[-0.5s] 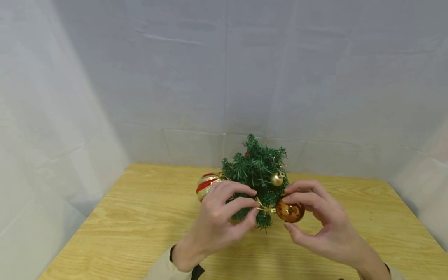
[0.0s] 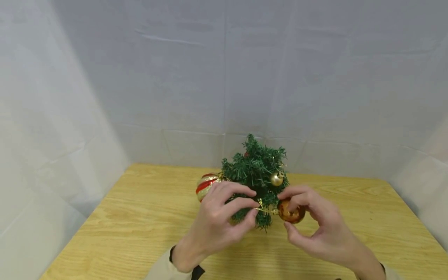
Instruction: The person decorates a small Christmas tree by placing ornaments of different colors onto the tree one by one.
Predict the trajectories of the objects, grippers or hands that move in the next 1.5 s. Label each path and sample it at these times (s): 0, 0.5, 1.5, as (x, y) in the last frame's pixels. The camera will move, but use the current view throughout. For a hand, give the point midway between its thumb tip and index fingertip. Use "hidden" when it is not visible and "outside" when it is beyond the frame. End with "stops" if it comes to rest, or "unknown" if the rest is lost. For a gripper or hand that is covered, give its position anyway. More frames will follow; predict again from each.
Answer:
shiny copper ball ornament: (292, 209) (292, 217) (249, 219)
right hand: (278, 214) (267, 214) (265, 208)

